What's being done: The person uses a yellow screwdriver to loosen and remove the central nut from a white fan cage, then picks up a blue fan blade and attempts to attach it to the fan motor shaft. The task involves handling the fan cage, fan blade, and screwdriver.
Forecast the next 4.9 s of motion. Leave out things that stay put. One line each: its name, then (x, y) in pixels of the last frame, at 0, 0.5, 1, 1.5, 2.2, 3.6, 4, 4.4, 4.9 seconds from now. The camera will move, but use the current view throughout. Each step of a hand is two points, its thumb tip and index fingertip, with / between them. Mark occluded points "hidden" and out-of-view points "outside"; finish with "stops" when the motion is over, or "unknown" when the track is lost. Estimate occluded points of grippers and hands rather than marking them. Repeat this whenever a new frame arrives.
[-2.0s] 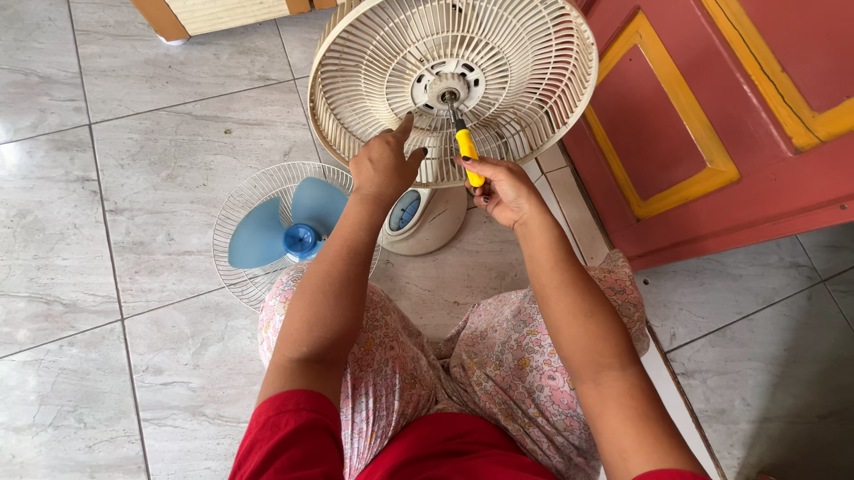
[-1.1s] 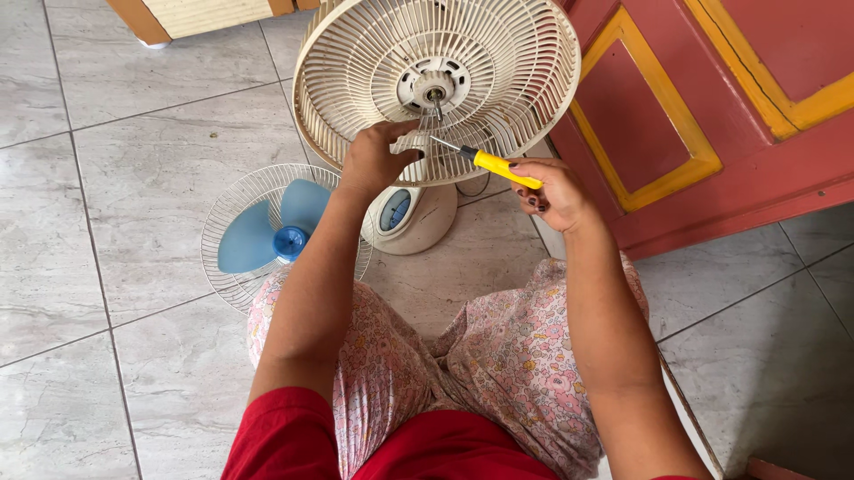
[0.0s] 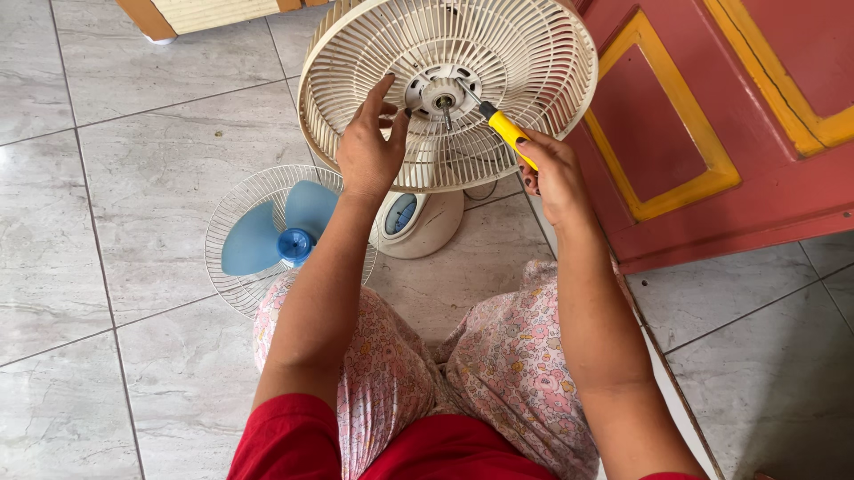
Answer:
yellow-handled screwdriver: (498, 121) (480, 107) (483, 108) (474, 106) (474, 111) stops
left hand: (404, 118)/(390, 76) (407, 124)/(391, 76) (408, 129)/(392, 79) (411, 132)/(400, 81) (411, 130)/(400, 84) (414, 137)/(403, 81) stops
right hand: (522, 144)/(511, 130) (498, 138)/(508, 118) (513, 120)/(493, 124) (494, 122)/(473, 127) (493, 145)/(487, 120) (476, 142)/(485, 114) (478, 148)/(483, 117) (492, 140)/(471, 136) (500, 135)/(462, 139)

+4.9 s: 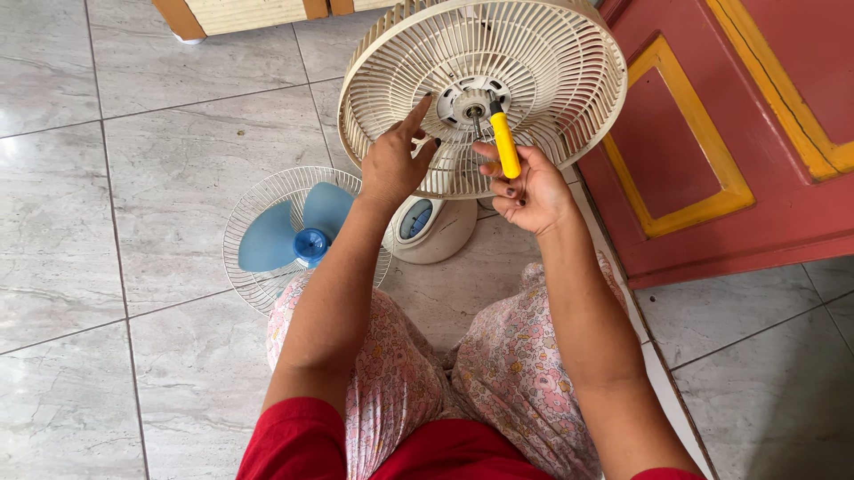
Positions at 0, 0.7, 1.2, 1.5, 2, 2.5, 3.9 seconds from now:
yellow-handled screwdriver: (499, 123) (491, 119) (493, 125) (493, 124) (489, 119) (494, 123) (471, 118)
right hand: (518, 146)/(481, 149) (504, 151)/(490, 150) (501, 147)/(485, 148) (512, 151)/(489, 152) (497, 154)/(495, 138) (498, 151)/(501, 149) (493, 153)/(484, 131)

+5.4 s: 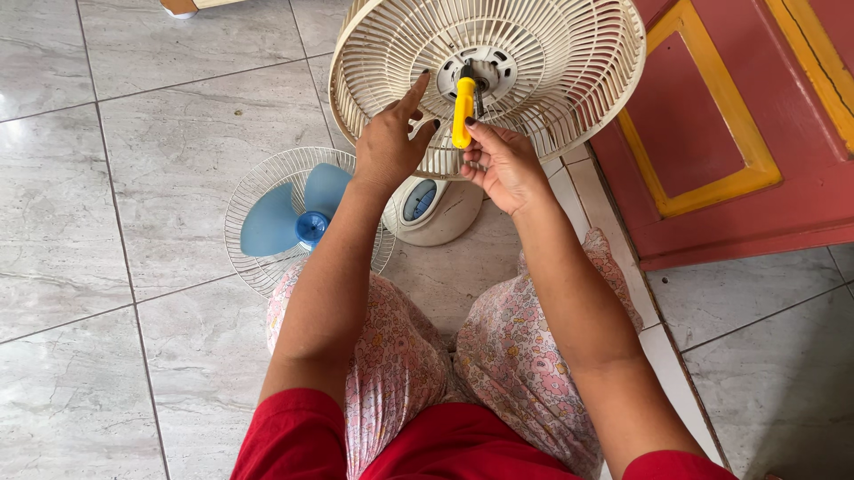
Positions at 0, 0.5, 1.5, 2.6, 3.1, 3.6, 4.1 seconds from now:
yellow-handled screwdriver: (466, 91) (472, 94) (446, 260) (421, 251) stops
blue three-wing fan blade: (312, 228) (312, 228) (312, 228) (314, 203) (293, 190) (308, 194) (337, 204)
left hand: (434, 129)/(425, 71) (434, 130)/(424, 71) (332, 229)/(318, 216) (343, 255)/(314, 249) (292, 221)/(284, 243) (293, 221)/(317, 205) (302, 218)/(310, 198)
right hand: (471, 122)/(462, 130) (471, 118)/(462, 127) (452, 280)/(453, 264) (353, 236)/(357, 216) (362, 231)/(355, 223) (403, 240)/(392, 230) (438, 253)/(437, 247)

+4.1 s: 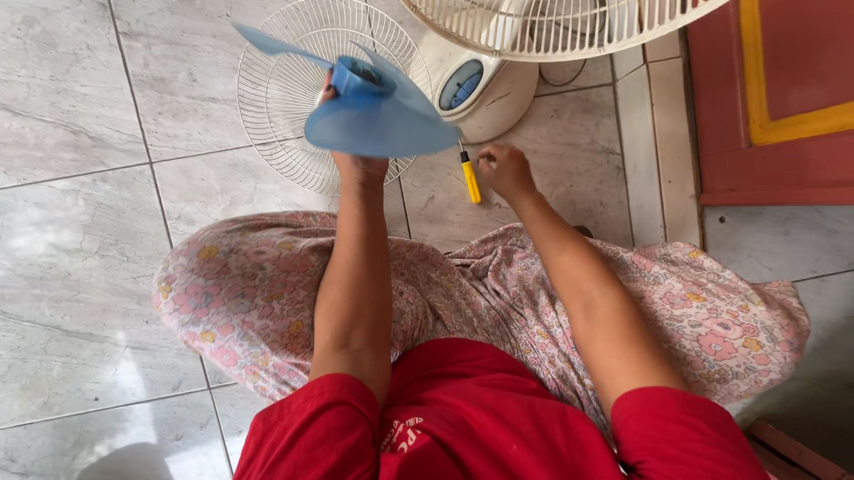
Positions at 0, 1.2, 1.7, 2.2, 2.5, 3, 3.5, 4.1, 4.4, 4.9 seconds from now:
yellow-handled screwdriver: (468, 169) outside hidden outside outside outside outside (695, 332) (631, 277) (729, 323)
blue three-wing fan blade: (360, 85) (509, 203) (614, 207) (546, 182) (535, 181) (539, 174) (636, 162) (620, 336) (665, 406) (670, 358)
left hand: (326, 85)/(339, 59) (415, 56)/(451, 43) (482, 66)/(502, 72) (465, 69)/(489, 55) (472, 63)/(489, 52) (463, 61)/(484, 44) (435, 100)/(446, 42) (438, 137)/(423, 79) (448, 151)/(437, 94) (447, 148)/(439, 78)
right hand: (480, 160)/(480, 152) (845, 146)/(853, 114) (689, 246)/(738, 227) (591, 227)/(602, 211) (578, 234)/(599, 213) (576, 212)/(607, 182) (603, 157)/(649, 122) (534, 182)/(556, 156) (528, 170)/(543, 143) (555, 165)/(588, 137)

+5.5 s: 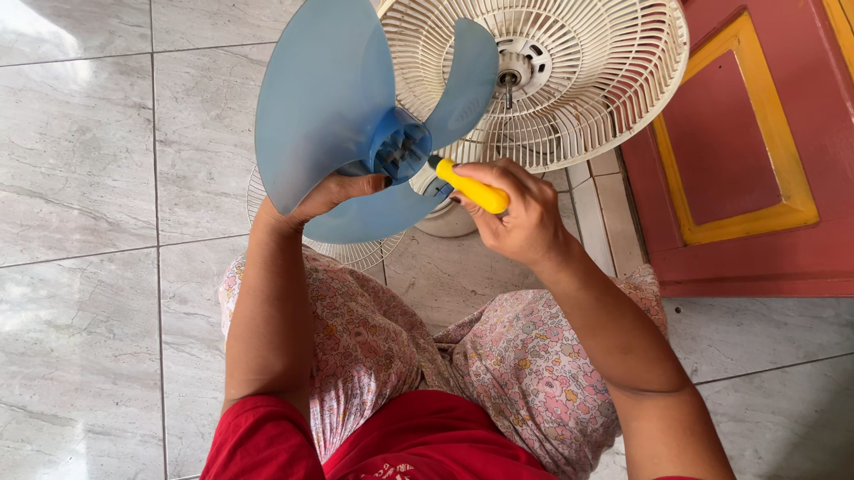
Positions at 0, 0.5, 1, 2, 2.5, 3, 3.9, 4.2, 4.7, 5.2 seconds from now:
blue three-wing fan blade: (399, 145) (401, 151) (401, 153) (392, 142) (403, 148) (406, 158) (404, 154) (411, 162) (409, 163) (400, 155)
left hand: (385, 185)/(378, 138) (388, 193)/(378, 146) (386, 196)/(377, 149) (383, 173)/(372, 125) (394, 181)/(383, 143) (394, 185)/(385, 149) (396, 186)/(388, 147) (400, 191)/(393, 156) (395, 193)/(387, 153) (388, 189)/(377, 146)
right hand: (456, 194)/(463, 166) (462, 189)/(471, 160) (467, 201)/(473, 174) (461, 191)/(471, 163) (441, 192)/(441, 171) (445, 195)/(445, 171) (467, 197)/(474, 171) (456, 197)/(455, 174) (453, 195)/(446, 173) (460, 195)/(464, 171)

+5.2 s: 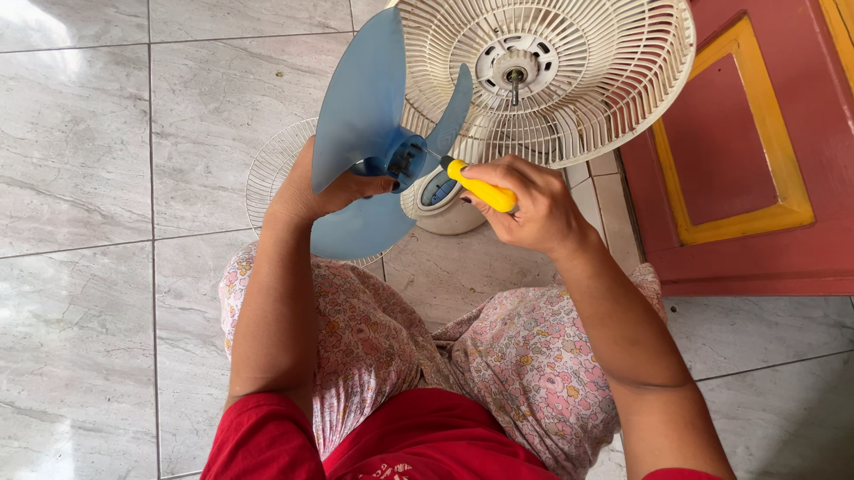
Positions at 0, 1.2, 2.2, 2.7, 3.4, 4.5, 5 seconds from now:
yellow-handled screwdriver: (459, 171) (446, 173) (460, 155) (485, 148) (444, 161) (438, 144) (406, 140)
blue three-wing fan blade: (404, 156) (405, 161) (389, 160) (366, 157) (345, 147) (354, 126) (348, 126)
left hand: (392, 190)/(382, 147) (392, 198)/(388, 157) (376, 199)/(367, 149) (352, 198)/(343, 163) (335, 176)/(341, 128) (350, 159)/(324, 134) (342, 164)/(318, 140)
right hand: (465, 197)/(470, 173) (447, 196)/(453, 170) (473, 171)/(476, 154) (504, 148)/(502, 133) (463, 142)/(452, 145) (458, 163)/(459, 139) (419, 168)/(422, 139)

